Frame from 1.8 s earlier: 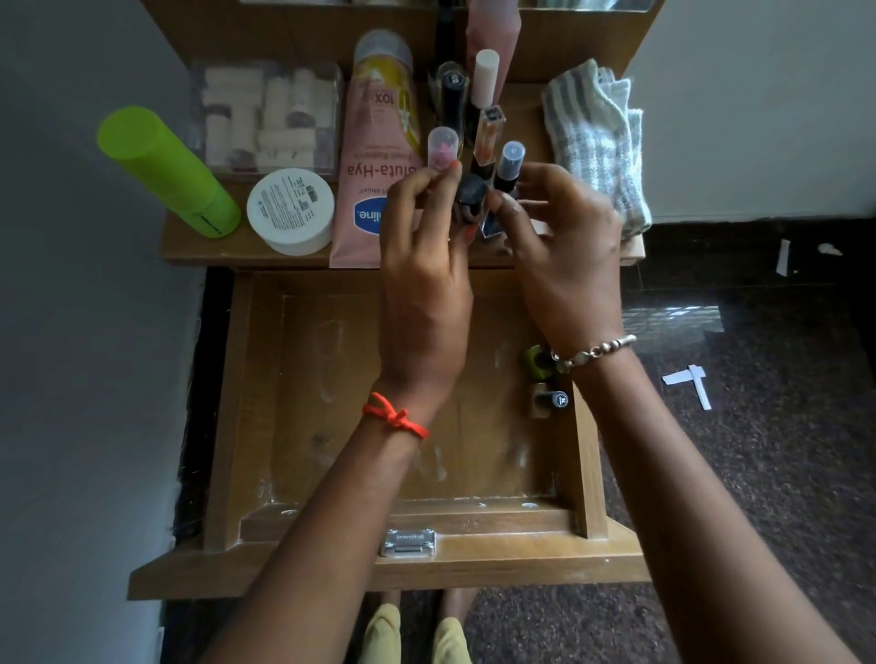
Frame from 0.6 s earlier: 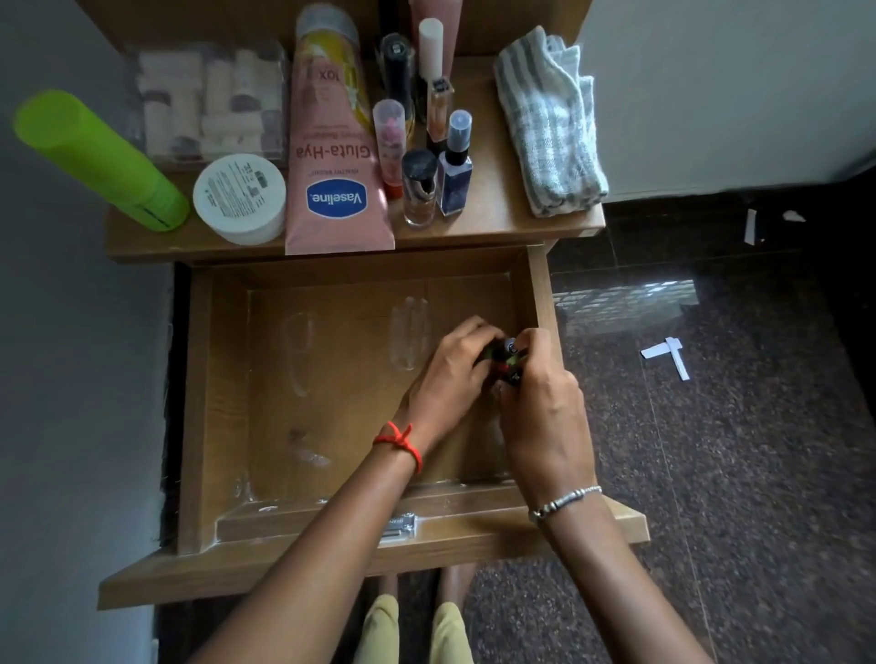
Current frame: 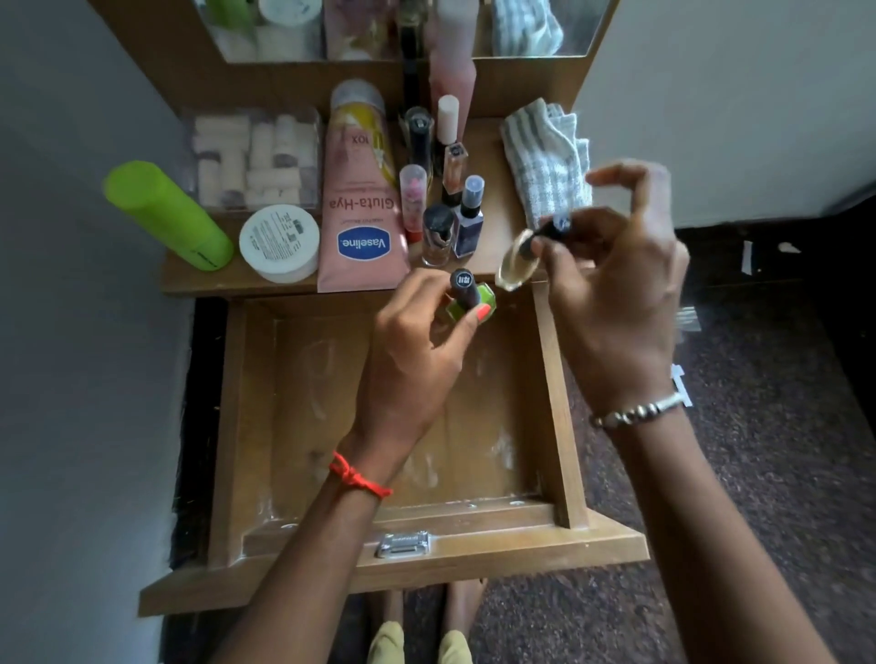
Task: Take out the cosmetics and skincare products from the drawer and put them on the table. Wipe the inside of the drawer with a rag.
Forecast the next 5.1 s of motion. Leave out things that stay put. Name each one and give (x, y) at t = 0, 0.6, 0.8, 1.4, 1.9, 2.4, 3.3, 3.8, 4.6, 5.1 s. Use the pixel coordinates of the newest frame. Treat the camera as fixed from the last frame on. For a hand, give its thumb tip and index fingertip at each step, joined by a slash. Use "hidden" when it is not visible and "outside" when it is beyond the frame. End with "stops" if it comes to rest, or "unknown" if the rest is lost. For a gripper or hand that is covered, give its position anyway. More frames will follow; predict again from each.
grey and white striped rag: (547, 157) (547, 157) (547, 157) (547, 157) (547, 157) (547, 157) (545, 192) (443, 448) (243, 369) (267, 345)
green nail polish with black cap: (469, 296) (477, 311) (474, 316) (471, 305) (533, 210) (496, 178) stops
pale gold nail polish with black cap: (530, 253) (499, 162) (492, 142) stops
left hand: (483, 302)/(468, 290) (490, 320)/(481, 299) (484, 328)/(478, 300) (473, 316)/(474, 288) (469, 337)/(465, 290) (449, 364)/(458, 341) (423, 381)/(430, 363) (307, 411)/(311, 381) (250, 411)/(218, 349) (245, 425)/(218, 350)
right hand: (546, 238)/(582, 177) (493, 143)/(511, 117) (492, 121)/(509, 93) (490, 346)/(479, 292) (524, 233)/(528, 214) (503, 203)/(498, 173) (538, 203)/(571, 160) (466, 431)/(460, 411) (274, 392)/(275, 335) (311, 366)/(298, 318)

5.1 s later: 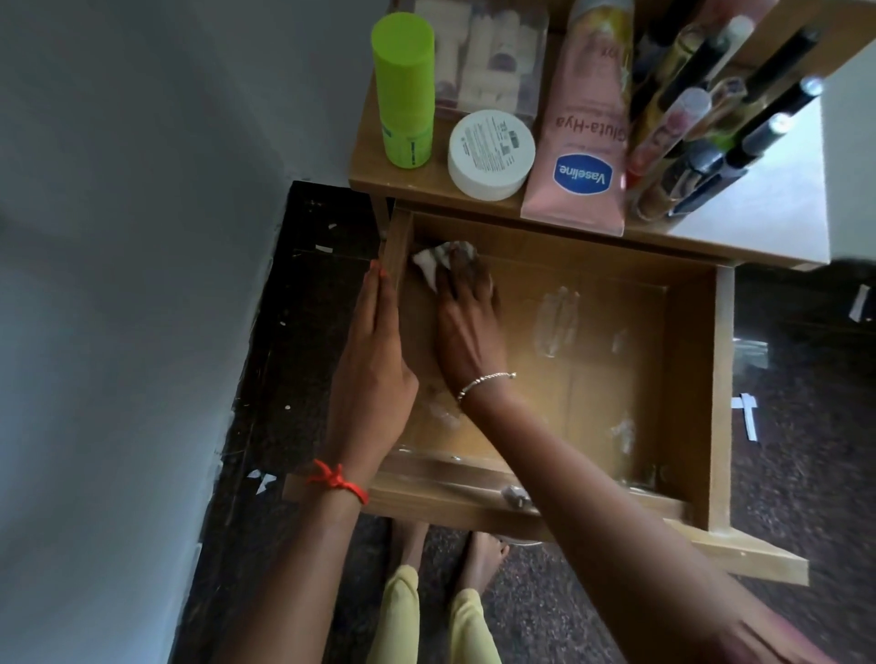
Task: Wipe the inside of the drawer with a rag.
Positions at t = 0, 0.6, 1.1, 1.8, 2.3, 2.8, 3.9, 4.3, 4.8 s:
grey and white striped rag: (445, 263) (520, 299) (421, 333) (436, 436) (483, 443) (594, 470) (549, 289) (606, 292) (633, 398)
left hand: (387, 341)/(386, 257) (393, 319)/(385, 257) (385, 316)/(384, 262) (384, 317)/(383, 264) (383, 322)/(384, 263) stops
right hand: (448, 300)/(446, 246) (522, 332)/(535, 275) (447, 339)/(418, 320) (446, 441)/(418, 435) (485, 434)/(452, 433) (590, 461)/(562, 458) (544, 331)/(538, 283) (607, 335)/(595, 299) (632, 405)/(618, 396)

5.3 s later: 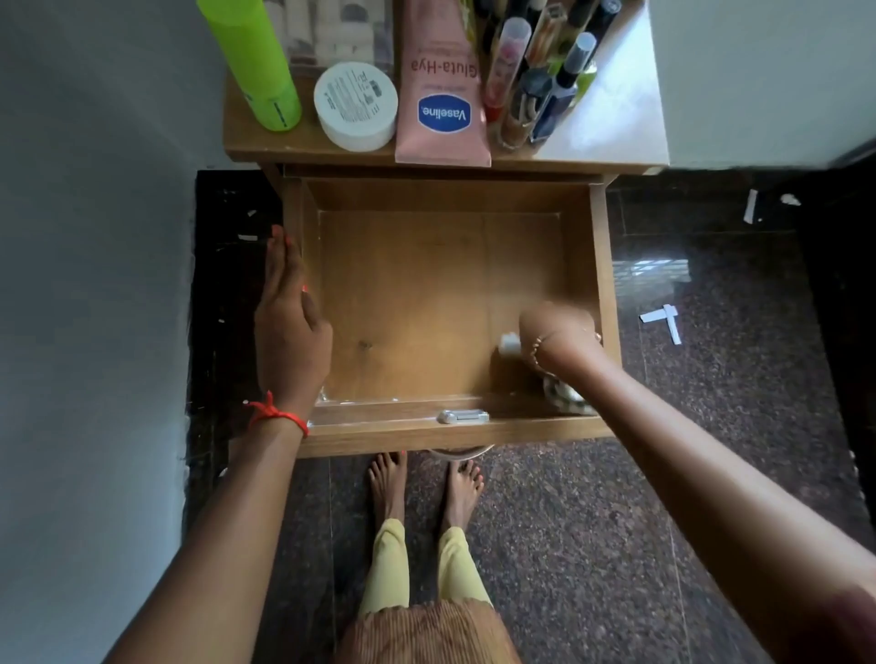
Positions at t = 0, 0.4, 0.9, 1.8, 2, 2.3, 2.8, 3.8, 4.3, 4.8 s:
grey and white striped rag: (554, 383) (477, 374) (489, 381) (320, 217) (341, 269) (324, 215) (609, 212) (420, 380) (553, 287) (654, 43)
left hand: (294, 289)/(286, 229) (292, 287)/(285, 231) (293, 280)/(284, 232) (280, 274)/(284, 247) (277, 274)/(277, 242) (286, 269)/(278, 234) (291, 272)/(277, 235) (288, 272)/(275, 233) (315, 275)/(275, 224) (327, 280)/(292, 220)
right hand: (529, 337)/(529, 329) (466, 330)/(480, 355) (479, 354)/(489, 372) (313, 214)/(337, 206) (334, 243)/(339, 246) (337, 218)/(337, 209) (528, 237)/(537, 231) (390, 352)/(392, 364) (564, 279)/(537, 250) (655, 30)/outside

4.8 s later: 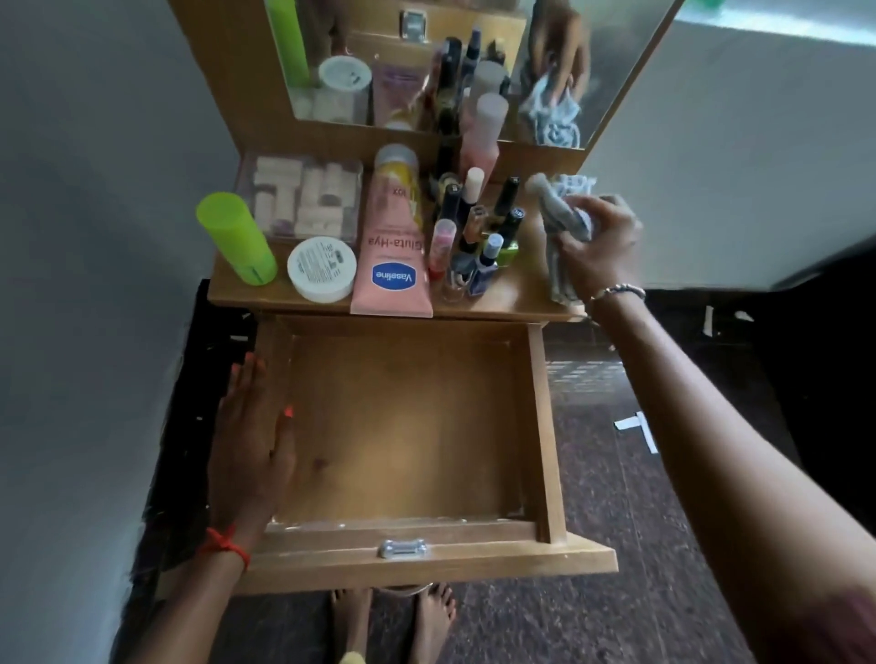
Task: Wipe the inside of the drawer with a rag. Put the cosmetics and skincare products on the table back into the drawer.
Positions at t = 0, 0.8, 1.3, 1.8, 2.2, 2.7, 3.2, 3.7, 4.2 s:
lime green bottle: (237, 240) (237, 240) (237, 240) (234, 249) (304, 361) (292, 335) stops
round white jar: (322, 268) (322, 268) (322, 268) (322, 268) (322, 268) (322, 268) (322, 268) (308, 271) (317, 399)
left hand: (286, 409)/(262, 354) (287, 401)/(253, 350) (217, 275)/(187, 238) (219, 275)/(207, 236) (283, 382)/(284, 350) (277, 362)/(266, 326) (276, 296)/(259, 261) (270, 297)/(262, 243) (277, 393)/(282, 364)
right hand: (561, 224)/(566, 195) (544, 217)/(548, 196) (278, 275)/(280, 225) (238, 277)/(253, 232) (307, 386)/(316, 351) (298, 357)/(310, 329) (316, 303)/(325, 267) (281, 299)/(316, 251) (343, 392)/(337, 401)

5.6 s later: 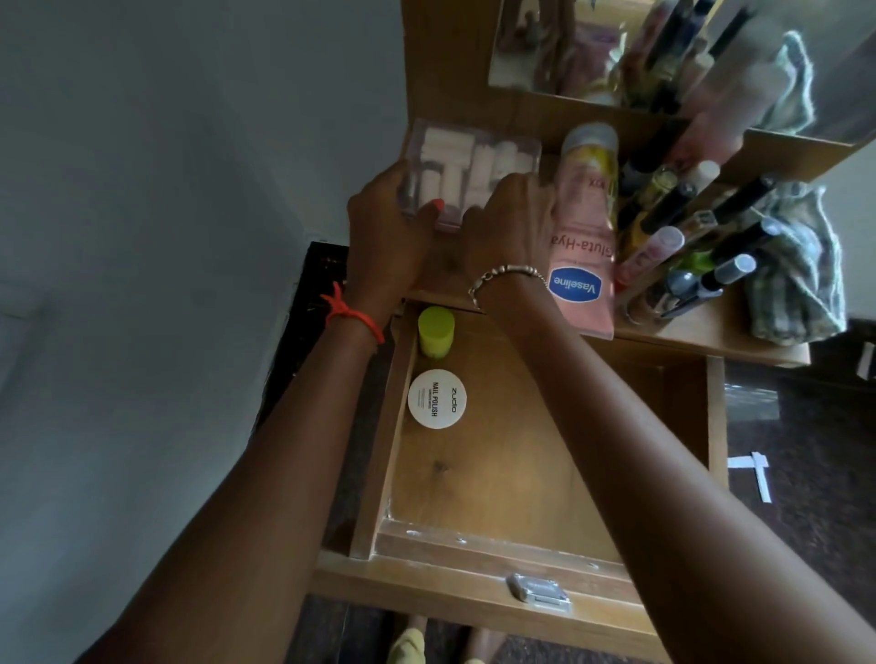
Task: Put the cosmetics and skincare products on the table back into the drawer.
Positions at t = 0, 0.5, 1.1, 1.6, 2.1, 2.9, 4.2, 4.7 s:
clear plastic box of small tubes: (471, 171) (427, 318) (549, 408) (538, 398) (607, 418) stops
pink Vaseline tube: (582, 234) (582, 234) (582, 234) (582, 234) (582, 234) (567, 426) (524, 476) (524, 476)
dark blue nail polish with silver cap: (708, 289) (708, 289) (708, 289) (708, 289) (708, 289) (708, 289) (708, 289) (703, 308)
left hand: (438, 194)/(418, 175) (380, 319)/(372, 288) (518, 440)/(512, 401) (483, 419)/(492, 391) (494, 332)/(496, 310) (480, 410)/(479, 337) (648, 331)/(628, 291) (660, 319)/(660, 291)
right hand: (484, 199)/(499, 186) (441, 337)/(490, 326) (565, 424)/(591, 408) (553, 407)/(577, 388) (601, 336)/(595, 342) (656, 469)/(637, 458) (687, 324)/(725, 290) (679, 325)/(694, 295)

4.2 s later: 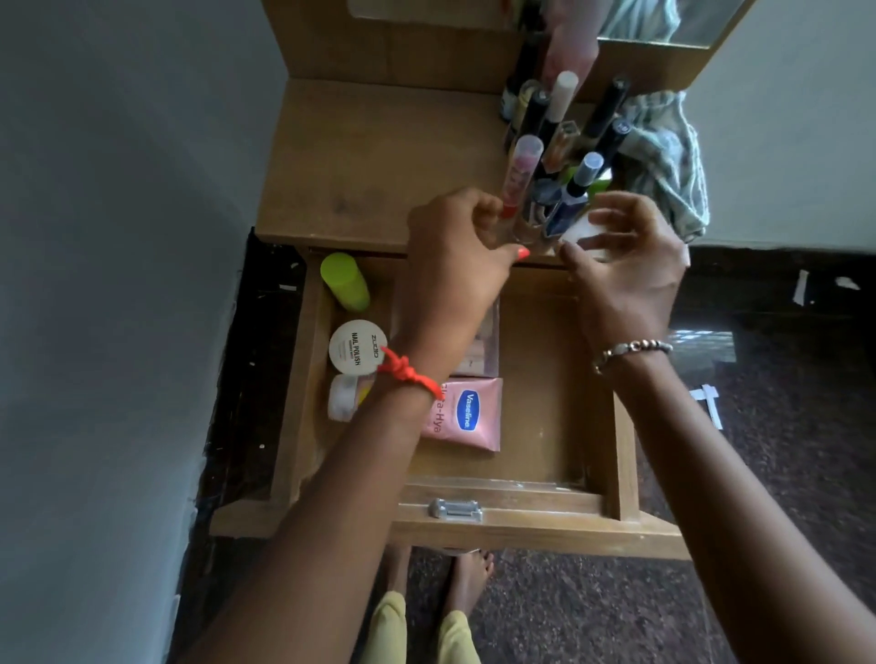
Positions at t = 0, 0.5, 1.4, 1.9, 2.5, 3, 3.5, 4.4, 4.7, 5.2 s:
green nail polish with black cap: (600, 157) (600, 157) (600, 157) (600, 157) (589, 175) (569, 344) (551, 315) stops
dark blue nail polish with silver cap: (571, 200) (575, 216) (547, 297) (552, 288) stops
round glitter nail polish with dark cap: (538, 214) (544, 217) (519, 299) (526, 289) stops
pink lip balm tube: (520, 175) (520, 175) (520, 175) (520, 175) (520, 177) (519, 330) (520, 317) (529, 318) stops
orange nail polish with black cap: (530, 120) (530, 120) (530, 120) (530, 120) (530, 120) (530, 120) (530, 120) (527, 137) (536, 147) (528, 342)
square peach lip gloss tube: (558, 151) (558, 151) (558, 151) (558, 151) (558, 151) (558, 151) (558, 151) (558, 149) (563, 155) (561, 370)
left hand: (524, 243)/(502, 207) (538, 232)/(535, 206) (515, 299)/(515, 285) (499, 271)/(504, 272) (531, 196)/(517, 192) (530, 335)/(525, 332) (509, 325)/(512, 331) (521, 182)/(513, 147) (523, 180)/(520, 153) (516, 370)/(512, 340)
right hand: (564, 235)/(595, 197) (560, 238)/(571, 208) (541, 306)/(551, 289) (600, 263)/(606, 246) (595, 167)/(611, 147) (570, 352)/(576, 323) (556, 325)/(552, 311) (555, 173)/(555, 156) (562, 175)/(561, 162) (557, 383)/(554, 375)

